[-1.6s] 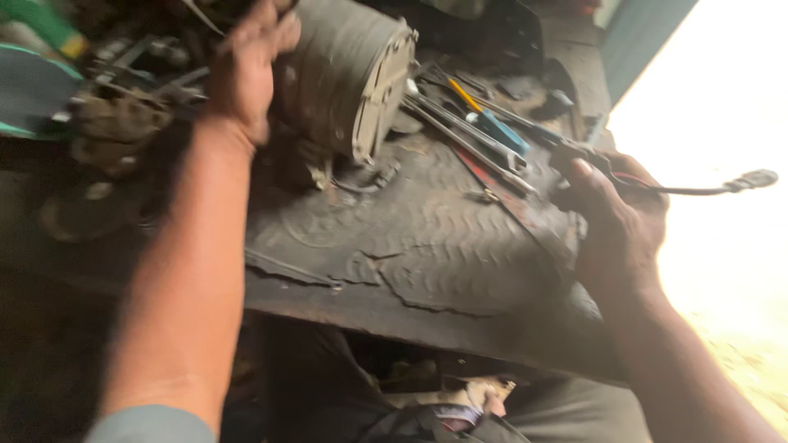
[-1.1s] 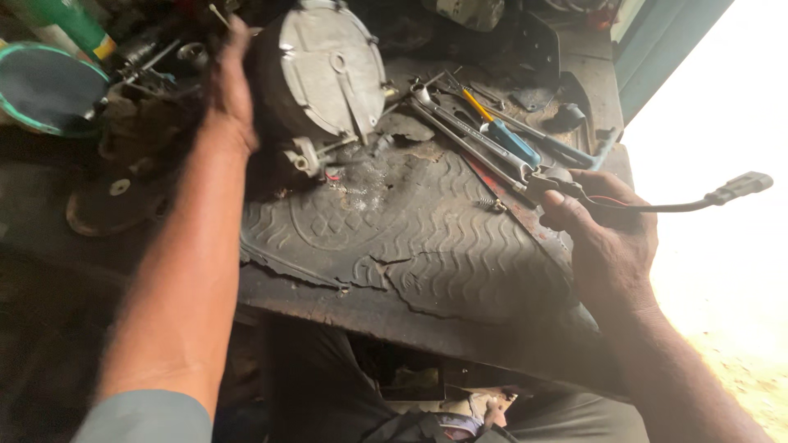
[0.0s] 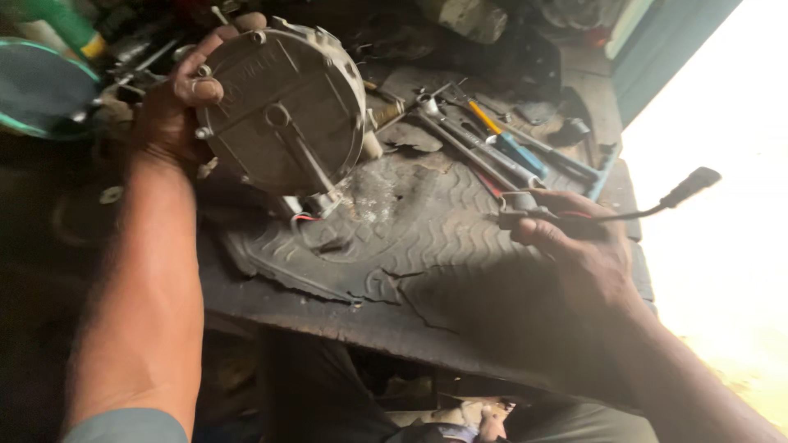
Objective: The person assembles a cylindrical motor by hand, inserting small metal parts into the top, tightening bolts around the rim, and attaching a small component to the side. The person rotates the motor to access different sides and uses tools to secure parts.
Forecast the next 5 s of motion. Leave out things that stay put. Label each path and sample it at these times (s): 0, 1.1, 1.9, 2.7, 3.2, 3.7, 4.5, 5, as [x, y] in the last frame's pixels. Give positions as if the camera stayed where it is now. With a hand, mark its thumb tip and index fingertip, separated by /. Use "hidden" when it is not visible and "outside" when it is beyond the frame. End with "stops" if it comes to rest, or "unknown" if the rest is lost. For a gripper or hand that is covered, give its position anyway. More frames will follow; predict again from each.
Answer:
cylindrical grey metal motor: [281, 113] [375, 115] [373, 116] [359, 112] [369, 112] [379, 113] [432, 111] [450, 121]
black solenoid coil with bracket and cable: [522, 212] [446, 192] [431, 176] [427, 169] [430, 173] [449, 156] [526, 70] [539, 84]
left hand: [220, 95]/[248, 31] [362, 58]/[366, 48] [349, 63]/[347, 52] [333, 66]/[327, 56] unknown
right hand: [525, 222]/[526, 190] [467, 203]/[449, 168] [443, 187]/[453, 166] [459, 164]/[456, 177] [439, 185]/[462, 170] [437, 167]/[444, 150] [516, 81]/[538, 48] [510, 110]/[568, 61]

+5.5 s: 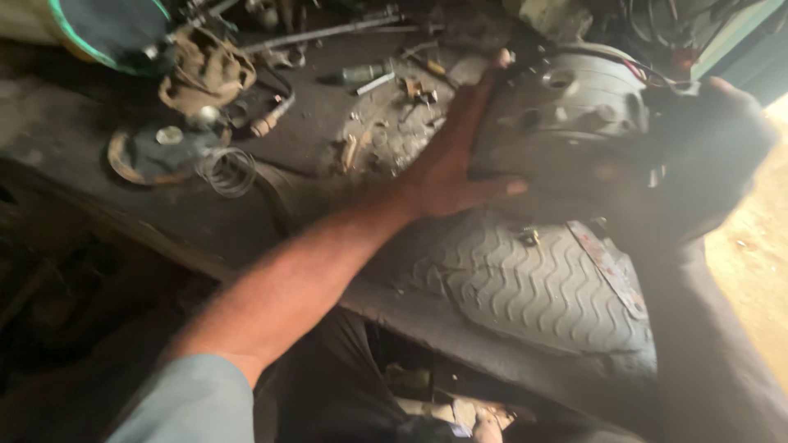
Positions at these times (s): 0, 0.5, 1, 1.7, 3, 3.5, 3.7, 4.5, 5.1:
cylindrical grey metal motor: [566, 135] [476, 159] [474, 148] [476, 150] [476, 150] [476, 150] [476, 150] [473, 165] [474, 156]
black solenoid coil with bracket and cable: [671, 111] [547, 152] [535, 100] [531, 114] [531, 114] [531, 114] [531, 114] [554, 124] [559, 124]
left hand: [522, 190]/[497, 58] [444, 236]/[422, 99] [435, 222]/[410, 108] [268, 107]/[277, 94] [519, 11]/outside [534, 22]/[548, 14] outside [401, 75]/[403, 71] [419, 100]/[419, 88]
right hand: [637, 135]/[700, 97] [475, 216]/[554, 140] [499, 187]/[566, 107] [591, 159]/[646, 101] [740, 134]/[744, 126] [591, 119]/[588, 103] [595, 114]/[591, 106] [568, 81]/[571, 63] [584, 85]/[582, 92]

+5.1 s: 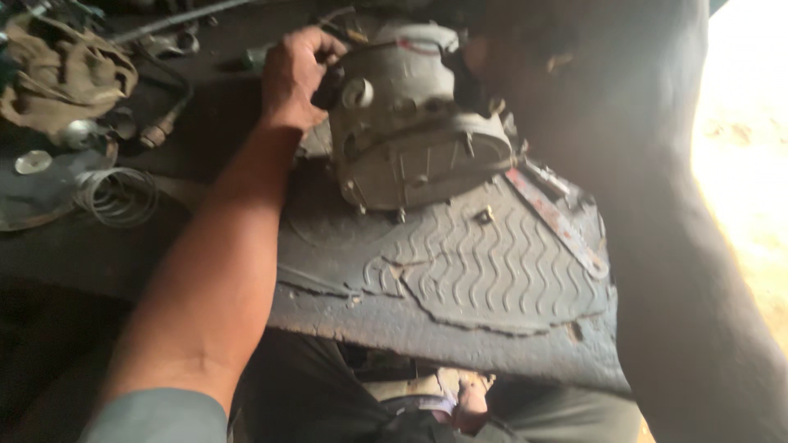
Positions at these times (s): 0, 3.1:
cylindrical grey metal motor: [412, 121] [370, 113]
left hand: [339, 66]/[337, 53] [292, 41]/[293, 33]
right hand: [504, 29]/[503, 37] [456, 55]/[453, 74]

